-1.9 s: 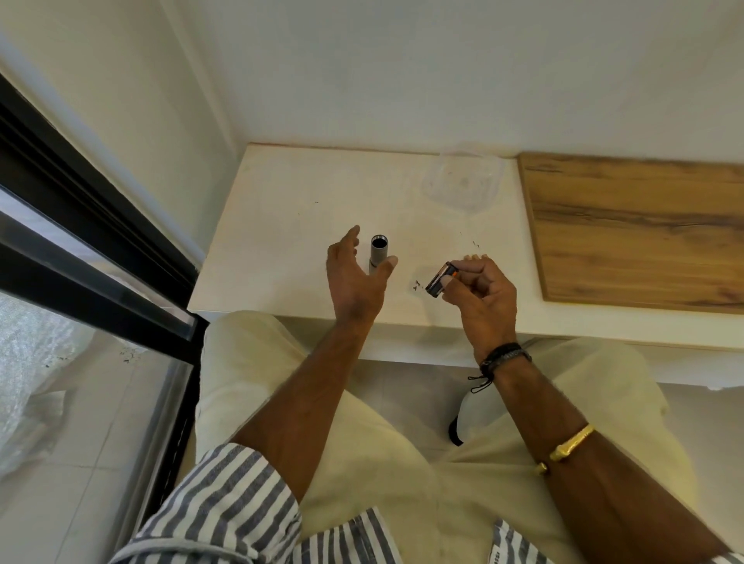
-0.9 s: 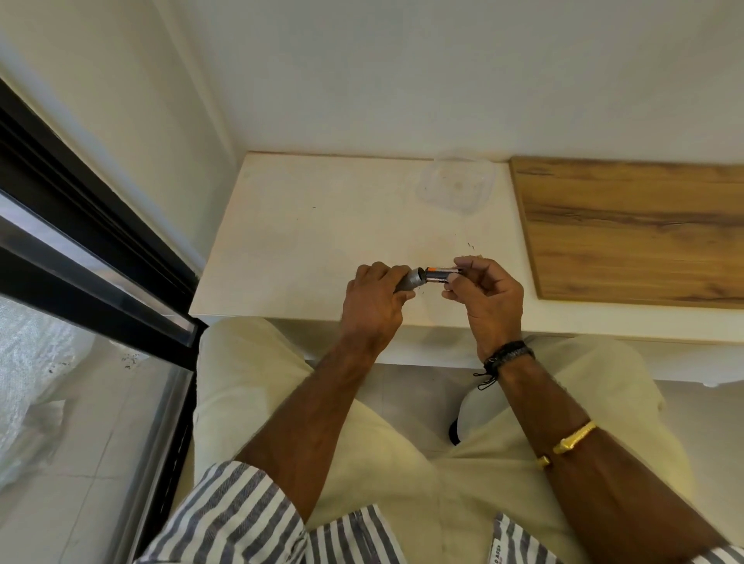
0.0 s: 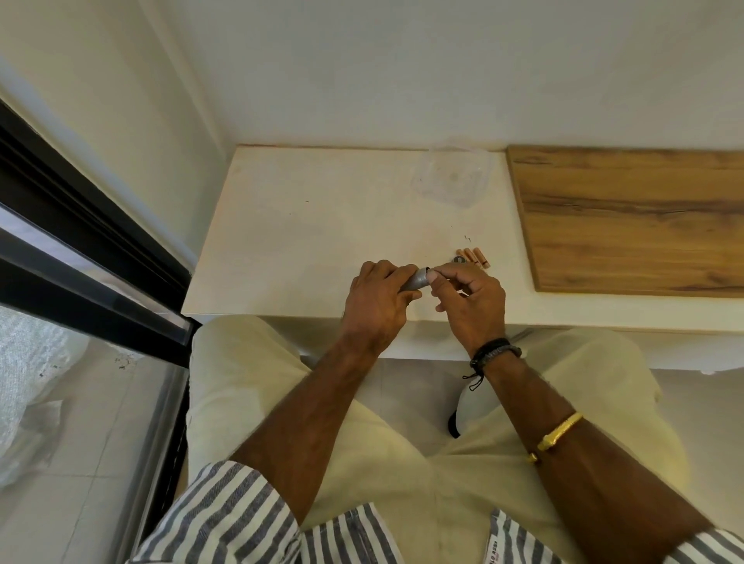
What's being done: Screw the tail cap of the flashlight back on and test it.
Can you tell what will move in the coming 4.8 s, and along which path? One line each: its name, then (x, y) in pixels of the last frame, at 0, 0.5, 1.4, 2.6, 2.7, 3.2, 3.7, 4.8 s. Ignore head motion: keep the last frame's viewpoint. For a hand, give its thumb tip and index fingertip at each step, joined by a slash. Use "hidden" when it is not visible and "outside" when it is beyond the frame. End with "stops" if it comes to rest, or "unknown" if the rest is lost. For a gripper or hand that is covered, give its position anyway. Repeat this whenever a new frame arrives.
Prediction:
flashlight tail cap: (458, 261) (459, 263) (445, 268) (435, 283) stops
left hand: (414, 288)/(410, 269) (406, 290)/(406, 273) (396, 289)/(396, 272) (407, 292)/(411, 273) stops
right hand: (435, 274)/(433, 271) (457, 270)/(461, 251) (443, 269)/(445, 261) (437, 293)/(434, 271) (436, 293)/(434, 271) (429, 278)/(434, 289) (426, 286)/(432, 259) (433, 278)/(436, 292)

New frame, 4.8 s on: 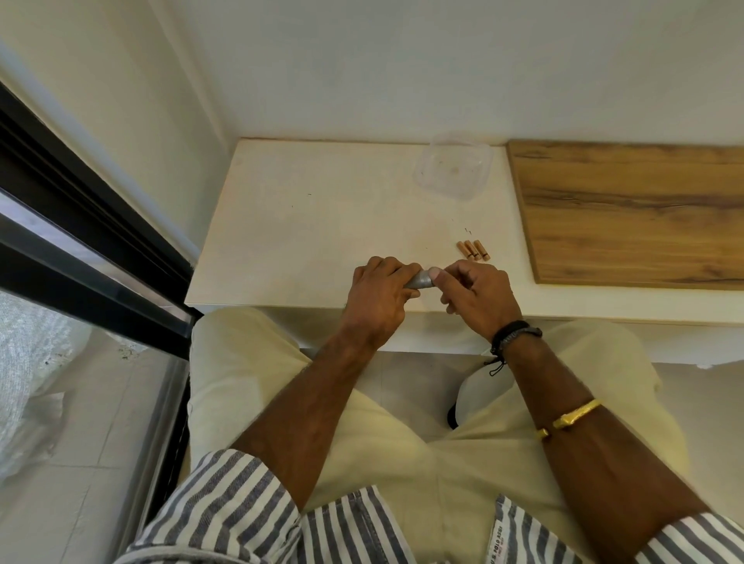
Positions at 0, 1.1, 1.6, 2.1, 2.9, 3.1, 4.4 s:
right hand: (435, 268)/(438, 282) (435, 282)/(434, 260) (439, 263)/(439, 268) (440, 266)/(446, 284) (445, 262)/(447, 286) (433, 275)/(431, 256) (427, 271)/(429, 256)

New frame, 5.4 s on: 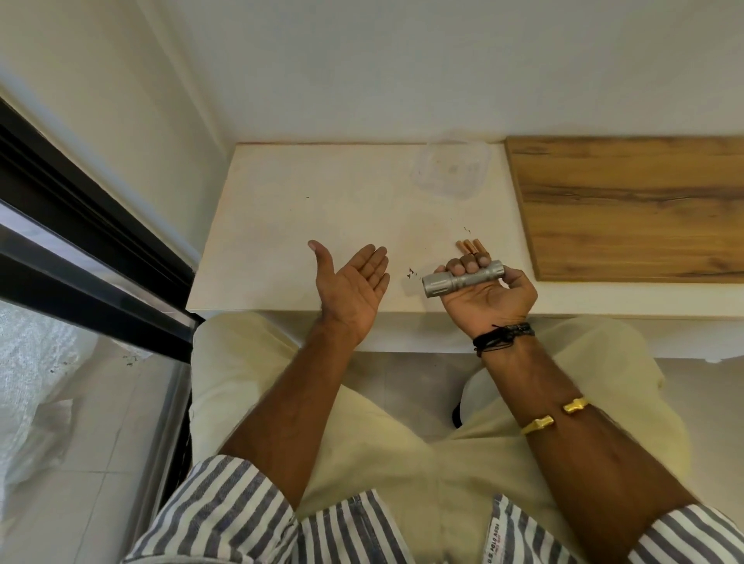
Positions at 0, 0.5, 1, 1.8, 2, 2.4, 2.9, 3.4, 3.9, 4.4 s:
silver flashlight: (462, 279) (462, 277) (462, 277) (467, 277) (465, 276) (461, 271) (470, 242) (461, 249) (474, 255) (485, 269)
flashlight tail cap: (498, 269) (497, 267) (499, 266) (505, 268) (503, 265) (497, 258) (486, 240) (497, 236) (510, 241) (523, 259)
left hand: (319, 242)/(379, 250) (317, 240)/(378, 250) (322, 242)/(382, 249) (326, 239)/(386, 249) (324, 241)/(386, 250) (324, 239)/(386, 250) (310, 242)/(362, 245) (305, 243)/(355, 246) (317, 241)/(371, 251) (329, 238)/(386, 255)
right hand: (496, 266)/(482, 260) (494, 262)/(480, 257) (494, 263)/(482, 257) (500, 264)/(489, 262) (498, 264)/(486, 262) (495, 255)/(480, 250) (457, 243)/(466, 235) (466, 234)/(480, 227) (490, 237)/(490, 231) (520, 255)/(503, 249)

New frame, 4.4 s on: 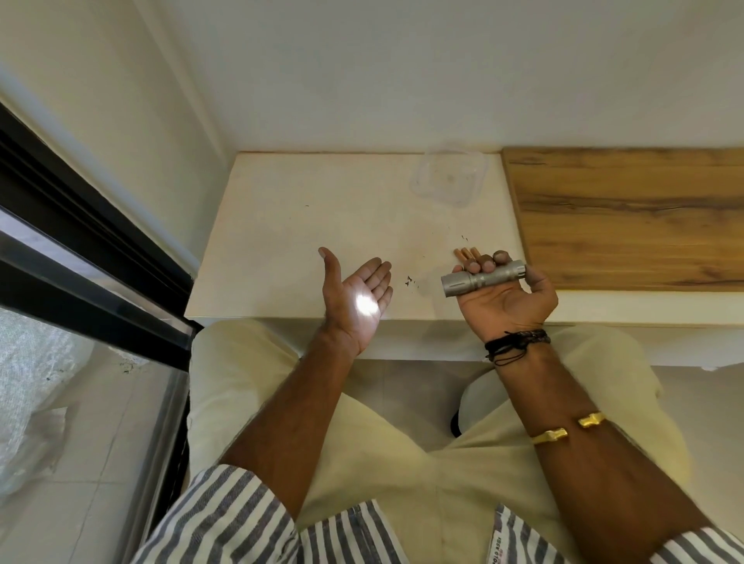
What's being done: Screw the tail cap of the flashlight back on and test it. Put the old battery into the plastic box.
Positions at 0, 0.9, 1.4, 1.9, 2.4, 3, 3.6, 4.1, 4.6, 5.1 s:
silver flashlight: (482, 278) (441, 277) (411, 257) (357, 193) (348, 144) stops
flashlight tail cap: (520, 269) (458, 258) (417, 244) (360, 177) (348, 130) (345, 125) stops
left hand: (328, 247)/(385, 263) (420, 300)/(414, 276) (410, 272)/(404, 262) (359, 214)/(354, 198) (354, 161)/(351, 154) (351, 155)/(349, 149) (342, 157)/(327, 145) (375, 191)/(366, 179) (444, 256)/(443, 243) (459, 261)/(471, 249)
right hand: (516, 265)/(500, 258) (437, 260)/(440, 247) (400, 253)/(411, 228) (358, 196)/(363, 178) (349, 147)/(354, 131) (346, 142)/(351, 128) (356, 147)/(363, 138) (405, 178)/(407, 169) (481, 241)/(482, 234) (482, 261)/(485, 254)

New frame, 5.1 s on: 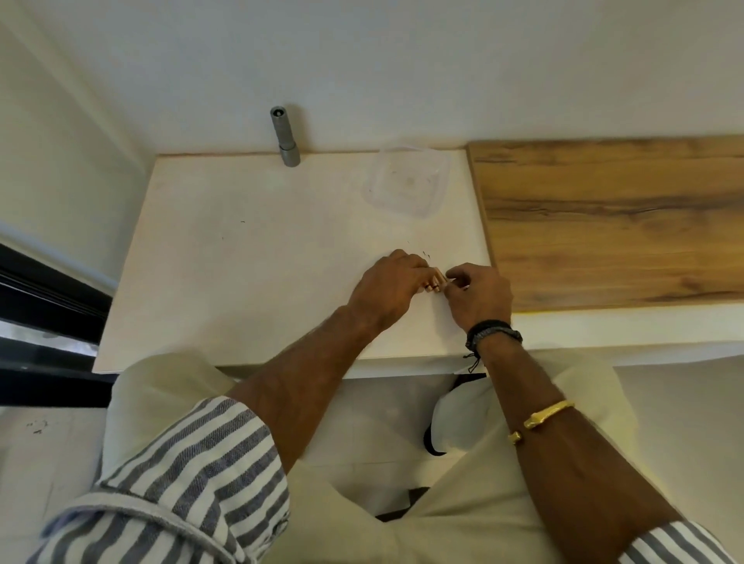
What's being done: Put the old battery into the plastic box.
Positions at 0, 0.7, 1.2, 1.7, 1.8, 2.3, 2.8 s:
copper-colored battery: (428, 285) (417, 295) (399, 195) (396, 198) (395, 200) (395, 200) (405, 181)
copper-colored battery: (435, 280) (423, 291) (405, 190) (403, 185) (410, 177) (410, 177) (413, 165)
copper-colored battery: (443, 278) (440, 281) (421, 179) (405, 171) (412, 167) (412, 167) (413, 152)
clear plastic box: (407, 179) (407, 179) (407, 179) (407, 179) (407, 179) (409, 174) (410, 159)
left hand: (420, 284)/(433, 269) (418, 291)/(413, 290) (401, 191)/(396, 194) (394, 185)/(398, 178) (394, 181)/(396, 173) (370, 180)/(371, 178) (383, 176)/(374, 169)
right hand: (446, 281)/(449, 272) (444, 283)/(444, 277) (433, 186)/(429, 181) (423, 172)/(413, 164) (427, 170)/(420, 161) (450, 202)/(447, 187) (450, 180)/(445, 165)

